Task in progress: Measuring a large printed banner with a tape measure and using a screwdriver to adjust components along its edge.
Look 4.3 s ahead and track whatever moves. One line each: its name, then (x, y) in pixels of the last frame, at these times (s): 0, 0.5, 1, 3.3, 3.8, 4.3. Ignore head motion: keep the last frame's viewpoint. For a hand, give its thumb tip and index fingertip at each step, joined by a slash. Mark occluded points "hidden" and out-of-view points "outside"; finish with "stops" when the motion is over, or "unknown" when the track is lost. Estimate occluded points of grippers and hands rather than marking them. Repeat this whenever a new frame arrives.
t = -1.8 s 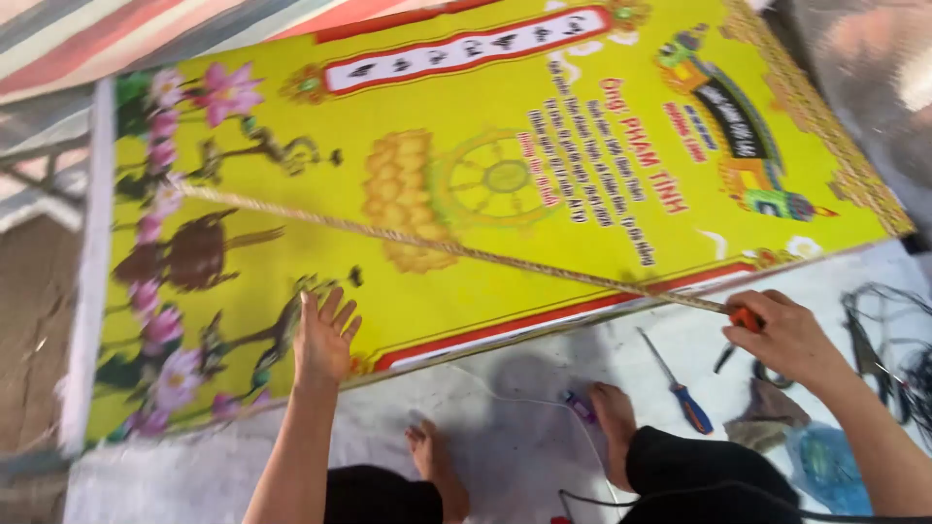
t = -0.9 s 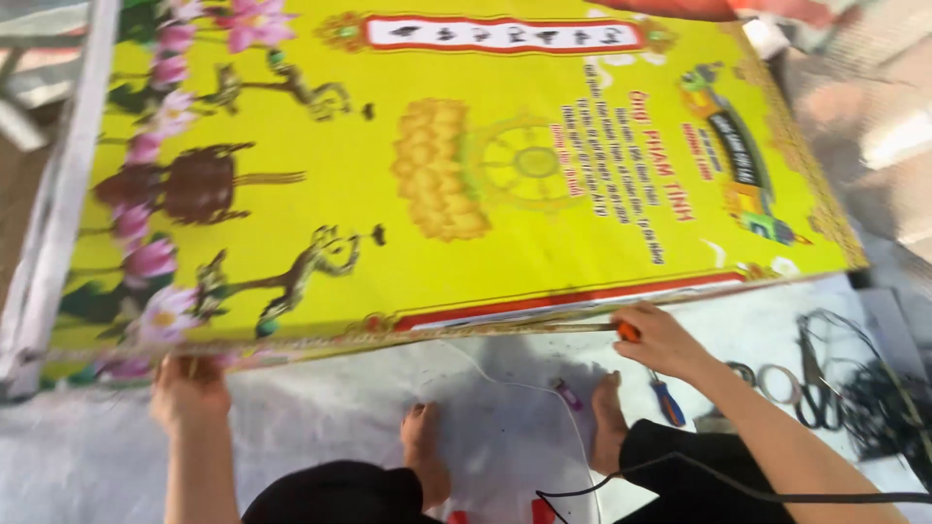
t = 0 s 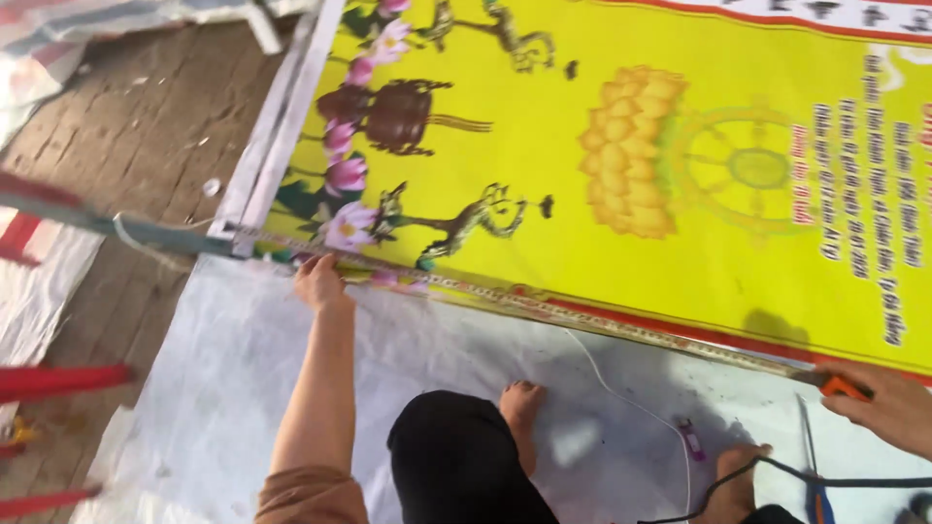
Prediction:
orange tape measure: (842, 389) (858, 396) (873, 402) (760, 351) (665, 327) (664, 335)
left hand: (326, 258)/(321, 256) (342, 258)/(311, 260) (340, 250)/(291, 234) (277, 275)/(261, 254) (295, 280)/(255, 267) (295, 280)/(255, 267)

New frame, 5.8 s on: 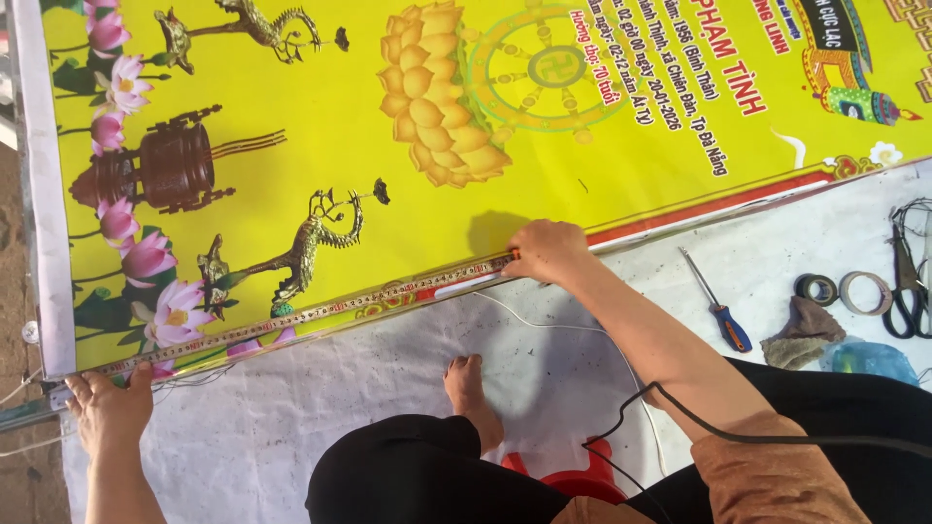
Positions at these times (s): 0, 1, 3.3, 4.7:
orange tape measure: (517, 258) (895, 154) (789, 311) (696, 280)
left hand: (143, 366)/(83, 375) (346, 313)/(352, 305) unknown
right hand: (507, 274)/(523, 256) (784, 218)/(782, 201) (607, 343)/(605, 330) (747, 245)/(740, 252)

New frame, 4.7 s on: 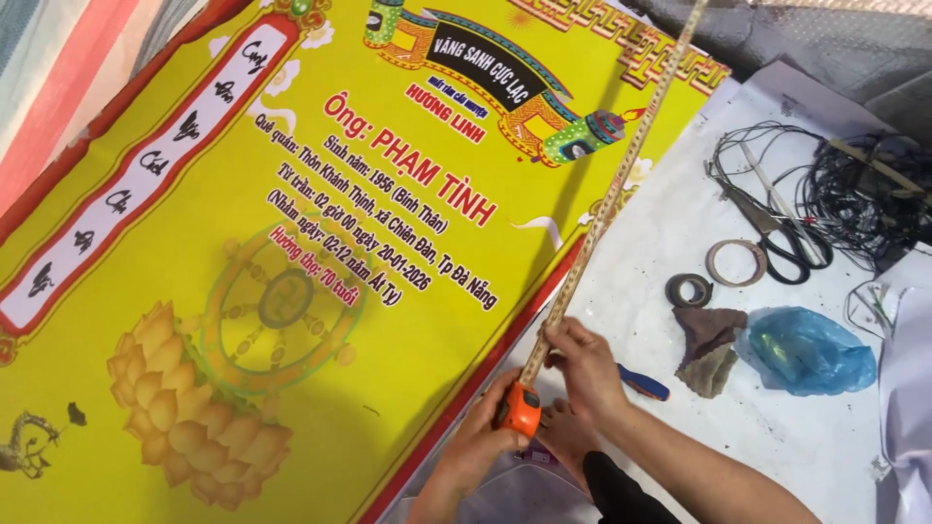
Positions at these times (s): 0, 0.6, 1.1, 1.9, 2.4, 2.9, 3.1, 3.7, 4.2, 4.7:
orange tape measure: (521, 410) (501, 445) (493, 447) (451, 483) outside (426, 483) (434, 487) outside outside outside
left hand: (514, 443)/(523, 374) (511, 431)/(521, 417) (503, 421)/(514, 418) (457, 464)/(465, 449) (416, 523)/(423, 487) (435, 468)/(445, 443) (441, 471)/(453, 451) outside/(394, 490) outside/(351, 515) outside/(336, 518)
right hand: (550, 331)/(547, 345) (555, 343)/(557, 359) (551, 344)/(556, 362) (542, 342)/(545, 362) (527, 356)/(526, 367) (551, 348)/(547, 351) (549, 350)/(543, 352) (546, 310)/(544, 320) (545, 335)/(554, 341) (471, 405)/(434, 384)

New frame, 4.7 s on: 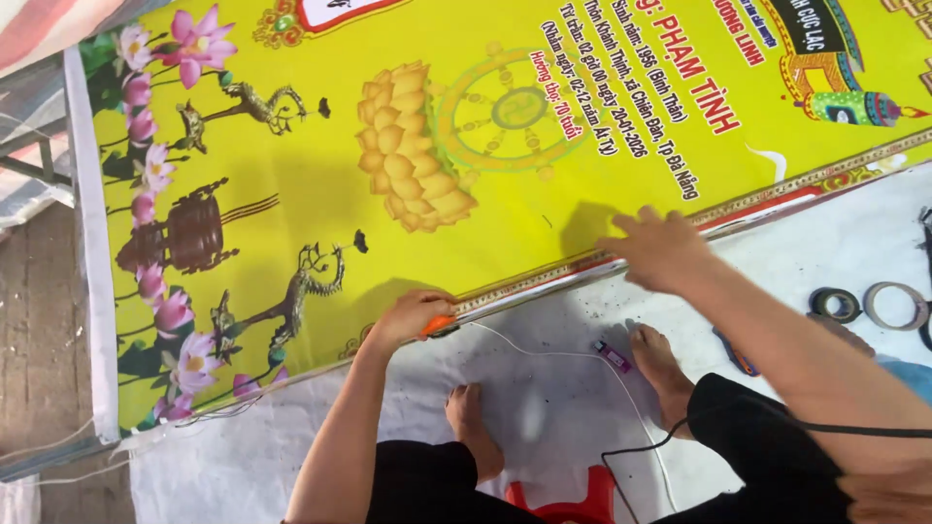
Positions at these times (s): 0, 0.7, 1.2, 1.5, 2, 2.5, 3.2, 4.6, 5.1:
orange tape measure: (435, 322) (448, 303) (455, 305) (449, 313) (449, 306) (471, 318) (437, 316) (427, 353) (331, 340)
left hand: (453, 307)/(452, 301) (463, 300)/(453, 297) (468, 300)/(467, 295) (469, 299)/(464, 301) (470, 293)/(461, 293) (488, 302)/(489, 305) (418, 285)/(435, 276) (345, 258)/(359, 256) (308, 318)/(322, 305)
right hand: (629, 273)/(603, 242) (549, 305)/(532, 259) (547, 307)/(528, 261) (540, 318)/(518, 271) (540, 313)/(520, 269) (621, 230)/(628, 226) (438, 292)/(435, 272) (418, 371)/(406, 317) (316, 346)/(314, 318)

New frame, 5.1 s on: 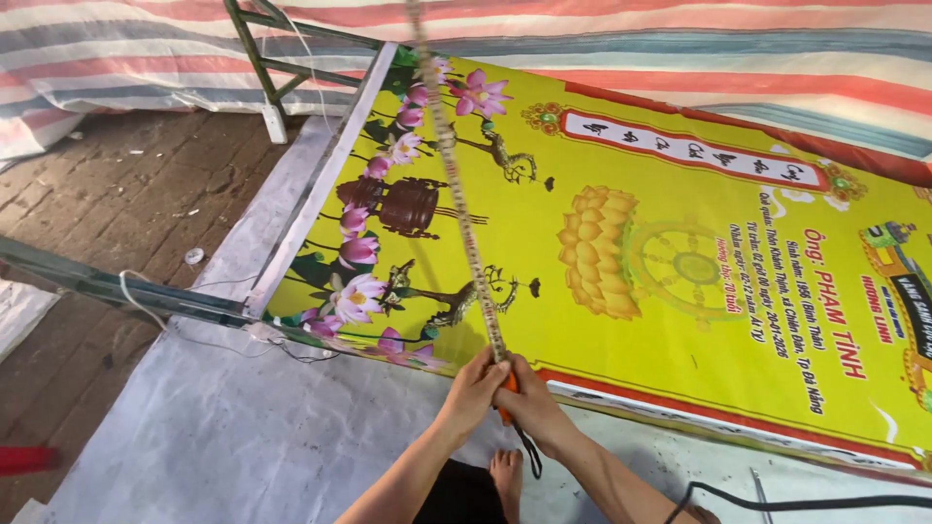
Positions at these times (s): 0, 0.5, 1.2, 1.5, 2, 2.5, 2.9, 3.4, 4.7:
orange tape measure: (505, 393) (475, 370) (362, 302) (357, 299) (355, 309) (319, 376) (330, 385) (334, 377) (626, 434)
left hand: (501, 365)/(511, 360) (464, 339)/(478, 333) (360, 282)/(371, 291) (357, 277)/(364, 289) (365, 286)/(365, 297) (327, 355)/(333, 350) (333, 353)/(340, 368) (337, 346)/(337, 359) (566, 396)/(579, 396)
right hand: (494, 391)/(490, 366) (479, 390)/(486, 341) (609, 475)/(612, 451) (616, 491)/(618, 467) (615, 495)/(617, 473) (620, 501)/(617, 476) (622, 505)/(620, 481) (624, 504)/(622, 483) (571, 451)/(586, 404)

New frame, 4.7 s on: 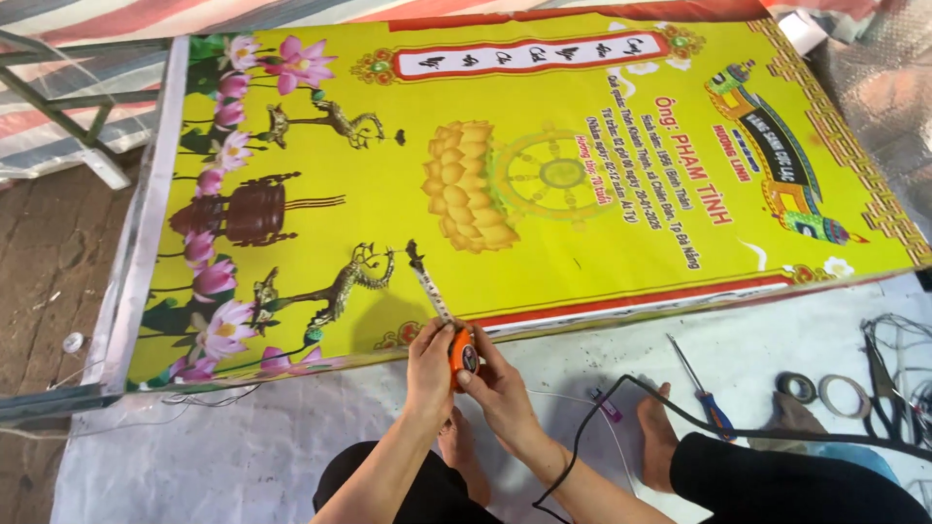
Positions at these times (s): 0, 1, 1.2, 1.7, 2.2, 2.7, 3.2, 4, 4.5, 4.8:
orange tape measure: (463, 357) (677, 345) (639, 354) (634, 347) stops
blue-handled screwdriver: (702, 392) (702, 392) (702, 392) (682, 380) (718, 334) (634, 269) (605, 290) (541, 390) stops
left hand: (447, 328)/(460, 324) (482, 355)/(479, 330) (482, 358)/(479, 333) (469, 362)/(463, 339) (501, 398)/(503, 393) (509, 427)/(503, 423) (538, 411)/(540, 410) (481, 330)/(482, 327) (483, 332)/(485, 328) (489, 333)/(490, 331)
right hand: (458, 380)/(472, 328) (666, 349)/(691, 357) (650, 375)/(658, 374) (683, 419)/(704, 435) (689, 368)/(701, 368) (618, 348)/(627, 337) (591, 369)/(593, 355) (550, 441)/(554, 425) (546, 443)/(550, 431) (547, 446)/(549, 434)

